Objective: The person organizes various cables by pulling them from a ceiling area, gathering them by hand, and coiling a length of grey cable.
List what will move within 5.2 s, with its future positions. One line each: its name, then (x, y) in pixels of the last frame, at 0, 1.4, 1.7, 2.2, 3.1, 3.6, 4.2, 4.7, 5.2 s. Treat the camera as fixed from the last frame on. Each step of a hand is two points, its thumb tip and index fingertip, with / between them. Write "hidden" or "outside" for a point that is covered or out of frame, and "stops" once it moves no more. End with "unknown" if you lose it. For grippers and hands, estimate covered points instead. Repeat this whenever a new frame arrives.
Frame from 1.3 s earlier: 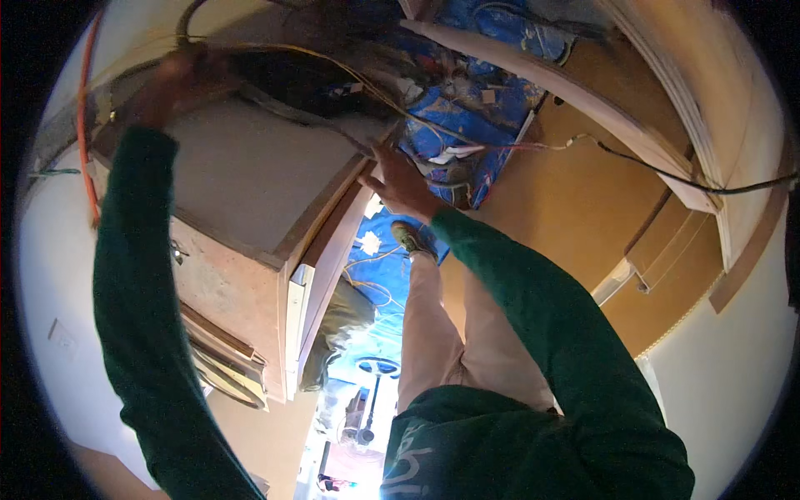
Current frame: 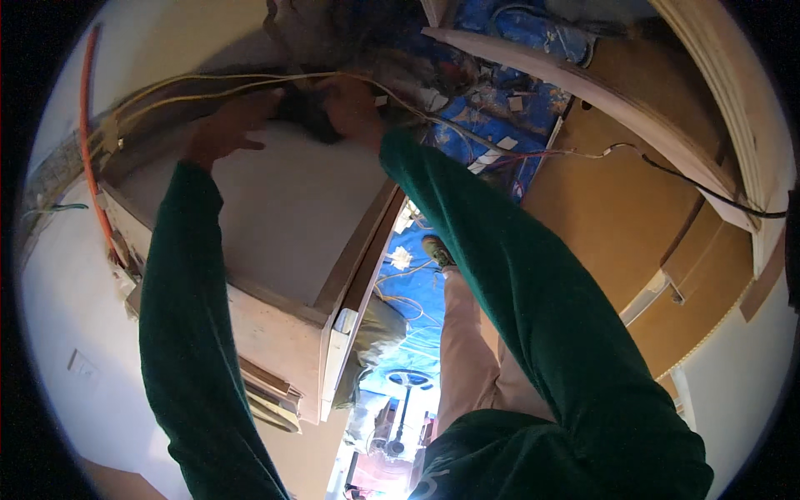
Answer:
red wire bundle with grey sleeve: (468, 223) (468, 223) (468, 223) (459, 209) (488, 207) (516, 265) (303, 489) outside outside
grey corrugated conduit: (312, 85) (385, 84) stops
left hand: (266, 112)/(275, 95) (330, 84)/(324, 76) (458, 175)/(456, 166) (459, 227)/(462, 216) (476, 250)/(471, 242) (440, 320)/(435, 306) (267, 497)/(283, 495) outside outside
right hand: (323, 96)/(319, 95) (488, 264)/(493, 253) (487, 292)/(494, 284) (516, 296)/(525, 286) (494, 304)/(504, 295) (482, 318)/(491, 308) (495, 346)/(503, 337) (531, 307)/(534, 297) (514, 247)/(518, 236)

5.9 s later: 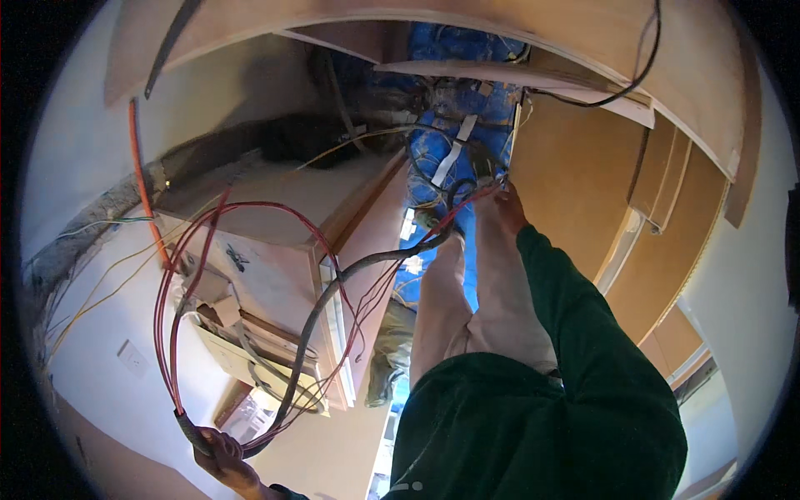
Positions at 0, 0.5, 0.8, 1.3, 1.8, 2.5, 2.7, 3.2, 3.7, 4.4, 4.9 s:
red wire bundle with grey sleeve: (269, 319) (276, 308) (269, 286) (257, 219) (277, 158) (264, 136) (290, 96) (288, 81) (320, 65) (304, 76) (304, 76)
dark grey cable: (419, 162) (419, 162) (419, 162) (419, 162) (419, 162) (419, 162) (419, 162) (419, 162) (419, 162) (422, 149) (391, 153)
left hand: (210, 431)/(207, 428) (206, 423)/(174, 408) (209, 406)/(203, 390) (180, 270)/(195, 257) (200, 127)/(209, 133) (176, 81)/(180, 84) (202, 48)/(208, 42) (188, 53)/(193, 49) (282, 78)/(283, 78) (468, 216)/(466, 213) (415, 98)/(406, 96)
right hand: (494, 197)/(500, 185) (478, 176)/(478, 166) (461, 140)/(459, 136) (380, 110)/(388, 111) (381, 79)/(375, 84) (349, 84)/(343, 84) (369, 81)/(367, 70) (435, 161)/(438, 142) (447, 140)/(449, 124) (415, 108)/(415, 94) (305, 88)/(316, 83)

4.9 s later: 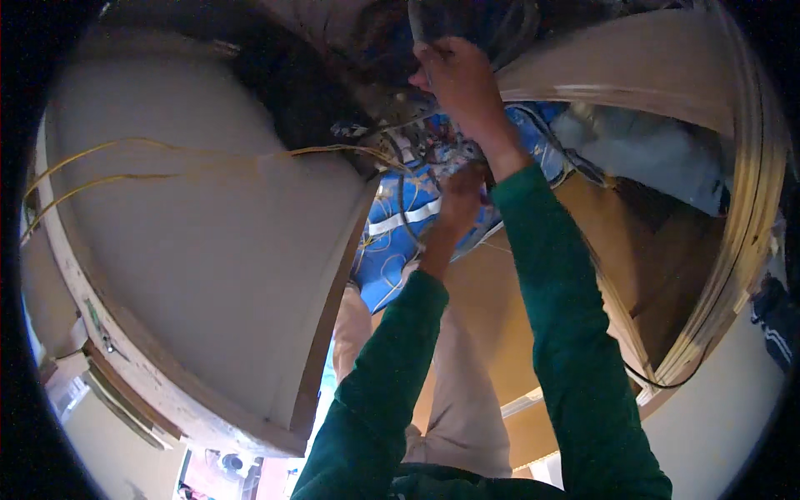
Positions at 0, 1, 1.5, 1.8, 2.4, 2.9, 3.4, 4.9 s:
dark grey cable: (410, 225) (457, 149) (461, 207) (439, 180) (443, 157) hidden hidden hidden
left hand: (482, 186)/(470, 167) (371, 2)/outside (437, 232)/(432, 218) (430, 219)/(409, 193) (389, 350)/(388, 337) (354, 412)/(354, 397) (270, 428)/(230, 401) (232, 411)/(248, 406)
right hand: (416, 56)/(424, 61) (414, 177)/(422, 167) (442, 211)/(450, 198) (425, 156)/(445, 135) (426, 138)/(437, 109) (468, 331)/(490, 319) (421, 373)/(445, 363) (449, 419)/(461, 409)

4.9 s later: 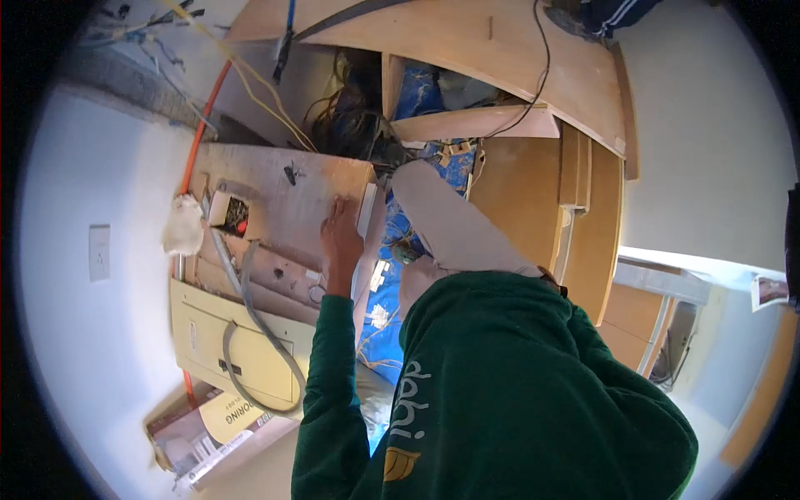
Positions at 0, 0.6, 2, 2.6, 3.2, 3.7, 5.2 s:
left hand: (349, 227)/(354, 202) (347, 226)/(350, 201) (351, 221)/(354, 200) (357, 214)/(358, 195) (349, 224)/(351, 203) (352, 228)/(355, 206) (502, 345)/(503, 340)
right hand: (525, 276)/(529, 267) (515, 245)/(516, 237) (516, 240)/(513, 227) (533, 251)/(530, 244) (496, 171)/(493, 157) (493, 199)/(490, 188) (376, 287)/(367, 282)

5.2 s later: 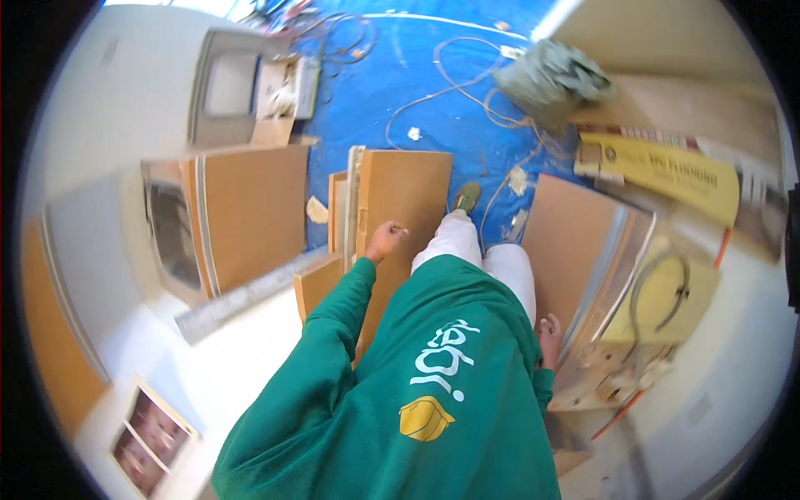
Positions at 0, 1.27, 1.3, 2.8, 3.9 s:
left hand: (407, 233)/(404, 231) (541, 262)/(542, 261) (539, 261)/(540, 260) (560, 222)/(560, 219) (511, 281)/(512, 276)
right hand: (543, 322)/(548, 317) (497, 65)/(488, 61) (492, 65)/(484, 62) (410, 94)/(406, 95) (484, 78)/(471, 81)

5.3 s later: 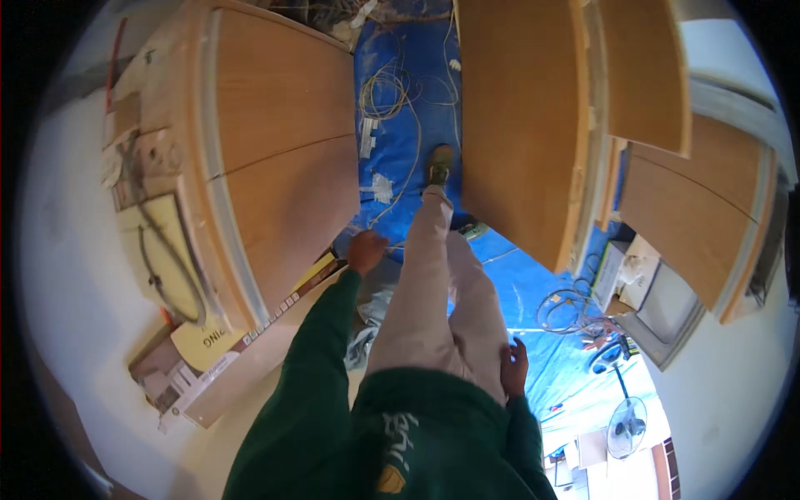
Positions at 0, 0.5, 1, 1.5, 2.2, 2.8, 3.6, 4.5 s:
coil of yellow wire: (384, 94) (384, 94) (384, 94) (397, 107) (303, 172) (300, 273) (255, 260) (221, 155)
left hand: (386, 238)/(378, 239) (391, 125)/(383, 108) (420, 127)/(391, 107) (425, 135)/(414, 136) (346, 210)/(346, 211) (354, 275)/(354, 274) (365, 287)/(350, 274) (328, 254)/(332, 250)
right hand: (508, 348)/(515, 339) (517, 332)/(528, 331) (522, 333)/(534, 334) (521, 335)/(535, 335) (500, 335)/(518, 327) (479, 278)/(495, 261) (341, 138)/(343, 143) (322, 32)/(318, 39)

